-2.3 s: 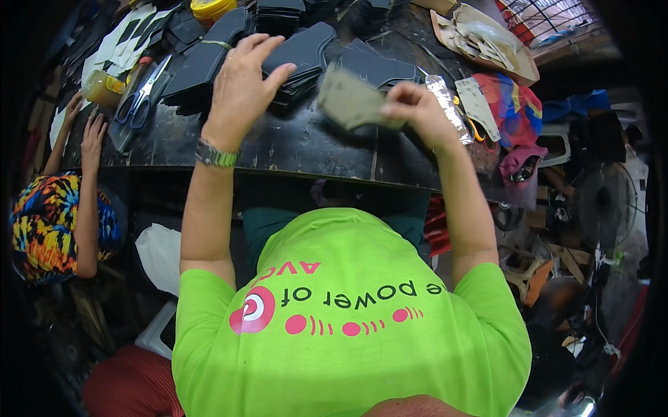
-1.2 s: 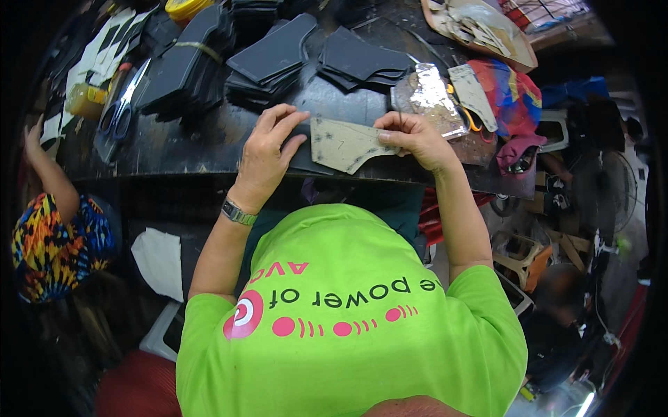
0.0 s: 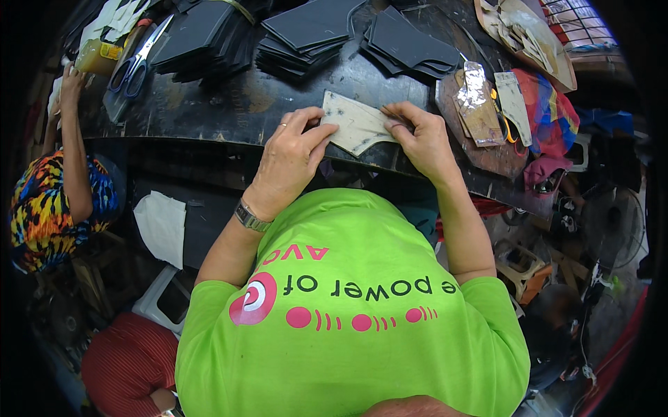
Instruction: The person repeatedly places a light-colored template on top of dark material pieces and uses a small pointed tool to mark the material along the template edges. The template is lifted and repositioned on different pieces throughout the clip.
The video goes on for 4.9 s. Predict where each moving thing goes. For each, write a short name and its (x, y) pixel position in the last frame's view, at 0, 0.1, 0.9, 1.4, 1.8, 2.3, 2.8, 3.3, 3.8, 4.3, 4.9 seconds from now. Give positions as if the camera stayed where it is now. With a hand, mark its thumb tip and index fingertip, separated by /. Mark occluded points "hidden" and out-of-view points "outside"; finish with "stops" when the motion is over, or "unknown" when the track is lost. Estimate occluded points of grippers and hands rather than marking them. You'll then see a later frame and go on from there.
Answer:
thin pointed marking tool: hidden hidden hidden hidden (438, 124) (436, 120) (423, 131) (423, 130) (410, 132) (388, 132) (374, 138)
left hand: (326, 143)/(333, 127) (327, 143)/(335, 126) (338, 155)/(353, 132) (355, 179)/(375, 142) (354, 178)/(374, 142) (353, 177)/(375, 141) (351, 177)/(375, 142) (349, 177)/(377, 142) (349, 177)/(377, 142) (346, 179)/(374, 143) (346, 178)/(369, 146)
right hand: (389, 125)/(387, 110) (389, 125)/(387, 110) (404, 144)/(406, 122) (430, 121)/(425, 110) (422, 127)/(419, 118) (423, 120)/(425, 116) (409, 133)/(408, 129) (409, 134)/(408, 128) (396, 133)/(397, 128) (375, 140)/(373, 133) (366, 149)/(364, 142)

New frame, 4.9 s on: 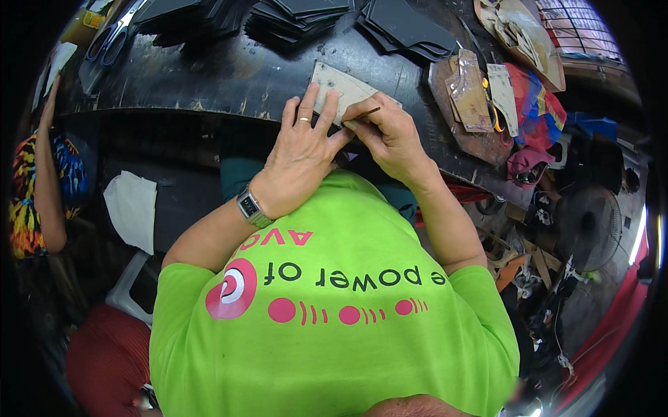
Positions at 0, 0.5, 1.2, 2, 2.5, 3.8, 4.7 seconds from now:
light-colored cardboard template: (347, 92) (343, 99) (337, 96) (324, 94) (325, 96) (338, 96) (346, 98)
thin pointed marking tool: (362, 115) (369, 71) (365, 56) (356, 66) (350, 72) hidden (359, 131)
left hand: (329, 156)/(355, 123) (327, 158)/(359, 119) (314, 150)/(335, 116) (311, 152)/(333, 117) (314, 150)/(336, 116) (333, 168)/(343, 148) (339, 218)/(312, 199)
right hand: (353, 125)/(351, 118) (353, 73)/(350, 70) (341, 60)/(340, 57) (329, 77)/(327, 72) (331, 77)/(331, 75) (361, 109)/(347, 95) (339, 174)/(341, 155)

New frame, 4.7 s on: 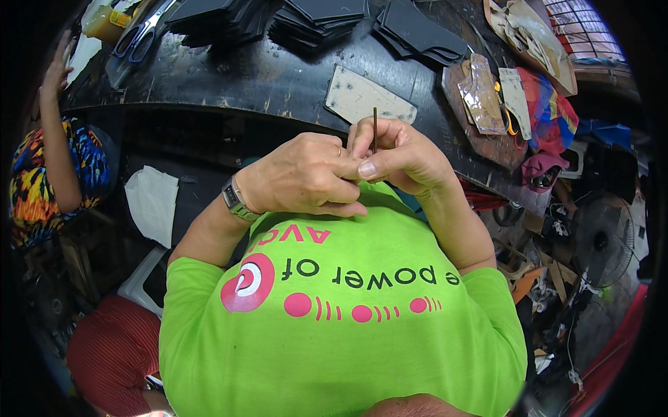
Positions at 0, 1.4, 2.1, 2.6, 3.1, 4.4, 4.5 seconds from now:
light-colored cardboard template: (365, 100) (365, 100) (365, 100) (365, 100) (365, 100) (414, 29) (413, 30)
dark cut material piece: (328, 7) (328, 7) (328, 7) (328, 7) (328, 7) (378, 103) (372, 106)
left hand: (355, 214)/(329, 194) (351, 204)/(321, 183) (348, 193)/(330, 177) (355, 196)/(335, 182) (364, 198)/(352, 183) (367, 86)/(370, 72) (361, 90)/(367, 75)
right hand: (355, 169)/(358, 151) (334, 155)/(332, 150) (346, 151)/(331, 136) (345, 165)/(346, 155) (394, 97)/(389, 93) (436, 42)/(446, 27) (436, 46)/(448, 30)

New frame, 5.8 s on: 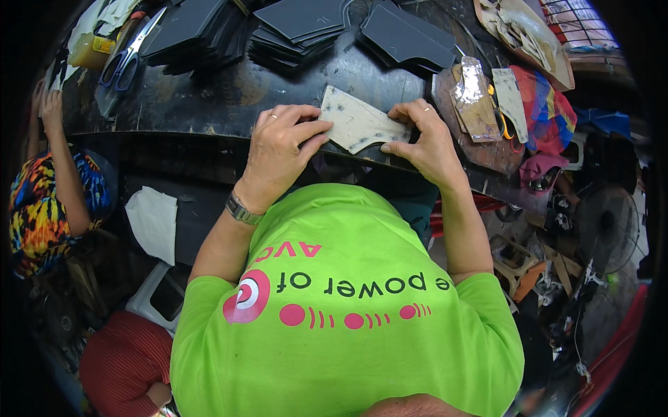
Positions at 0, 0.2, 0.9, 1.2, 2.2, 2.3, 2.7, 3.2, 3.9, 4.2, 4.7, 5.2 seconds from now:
light-colored cardboard template: (358, 122) (359, 123) (361, 120) (362, 120) (360, 119) (361, 118) (359, 119) (356, 120) (357, 118) (348, 119) (343, 118) (338, 120)
thin pointed marking tool: hidden hidden hidden (451, 123) (421, 133) (425, 127) (421, 122) (393, 123) (374, 140) (374, 87) (371, 73) (358, 88)
left hand: (323, 138)/(326, 125) (323, 136)/(324, 124) (338, 173)/(360, 136) (333, 178)/(367, 139) (338, 172)/(370, 140) (338, 172)/(370, 140) (338, 172)/(369, 139) (332, 169)/(341, 138) (322, 167)/(339, 140) stops
right hand: (388, 148)/(394, 115) (389, 146)/(395, 116) (394, 131)/(393, 116) (441, 115)/(427, 112) (409, 133)/(407, 129) (414, 127)/(412, 125) (401, 130)/(403, 124) (378, 129)/(375, 125) (367, 136)/(364, 132) (360, 96)/(359, 92) (353, 79)/(351, 75) (345, 94)/(342, 89)

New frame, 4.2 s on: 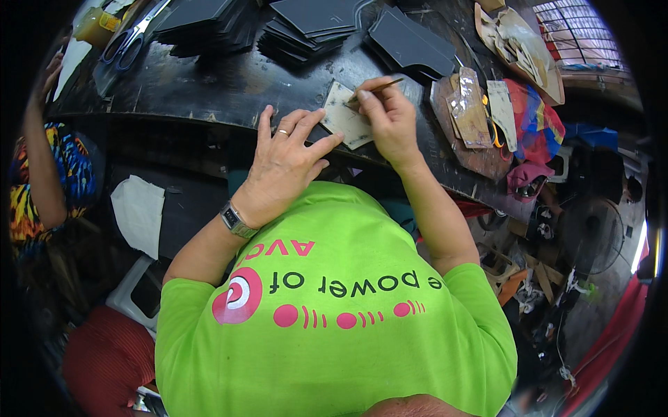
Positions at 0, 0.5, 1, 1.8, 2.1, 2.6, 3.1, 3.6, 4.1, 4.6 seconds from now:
light-colored cardboard template: (350, 117) (346, 115) (341, 117) (358, 117) (355, 116) (361, 107) (357, 117) (412, 36) (435, 63) (341, 122)
thin pointed marking tool: (376, 89) (373, 75) (360, 88) (391, 102) (404, 108) hidden hidden hidden hidden hidden
dark cut material piece: (316, 15) (316, 15) (316, 15) (316, 15) (316, 15) (316, 15) (316, 15) (331, 5) (357, 124) (309, 99)
left hand: (320, 164)/(338, 138) (321, 164)/(338, 137) (320, 163)/(338, 136) (322, 162)/(337, 127) (316, 162)/(333, 130) (314, 165)/(330, 133) (324, 87)/(329, 51) (306, 11)/outside (335, 101)/(345, 81) (305, 136)/(308, 115)
right hand: (361, 97)/(361, 93) (356, 79)/(354, 76) (347, 93)/(344, 88) (396, 115)/(388, 105) (386, 110)/(372, 100) (331, 125)/(327, 119) (377, 134)/(390, 112) (432, 39)/(435, 36) (465, 77)/(462, 68) (367, 116)/(366, 105)

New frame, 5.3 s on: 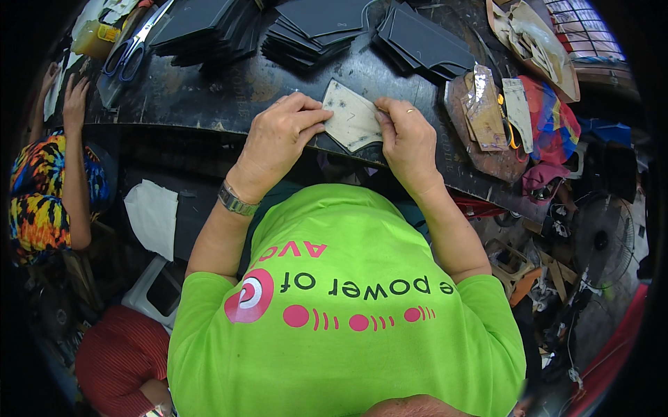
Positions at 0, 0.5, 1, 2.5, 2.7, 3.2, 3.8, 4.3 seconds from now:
light-colored cardboard template: (352, 118) (355, 117) (362, 118) (367, 119) stops
left hand: (319, 128)/(326, 113) (330, 137)/(337, 122) (332, 137)/(341, 122) (327, 134)/(356, 126) (328, 134)/(356, 127) (329, 135)/(356, 125) (330, 133)/(355, 124) (335, 130)/(349, 116)
right hand: (381, 113)/(380, 103) (384, 132)/(384, 111) (399, 143)/(407, 122) (420, 128)/(419, 123) (415, 128)/(415, 125) (411, 132)/(411, 127) (410, 132)/(411, 125) (382, 138)/(383, 133)

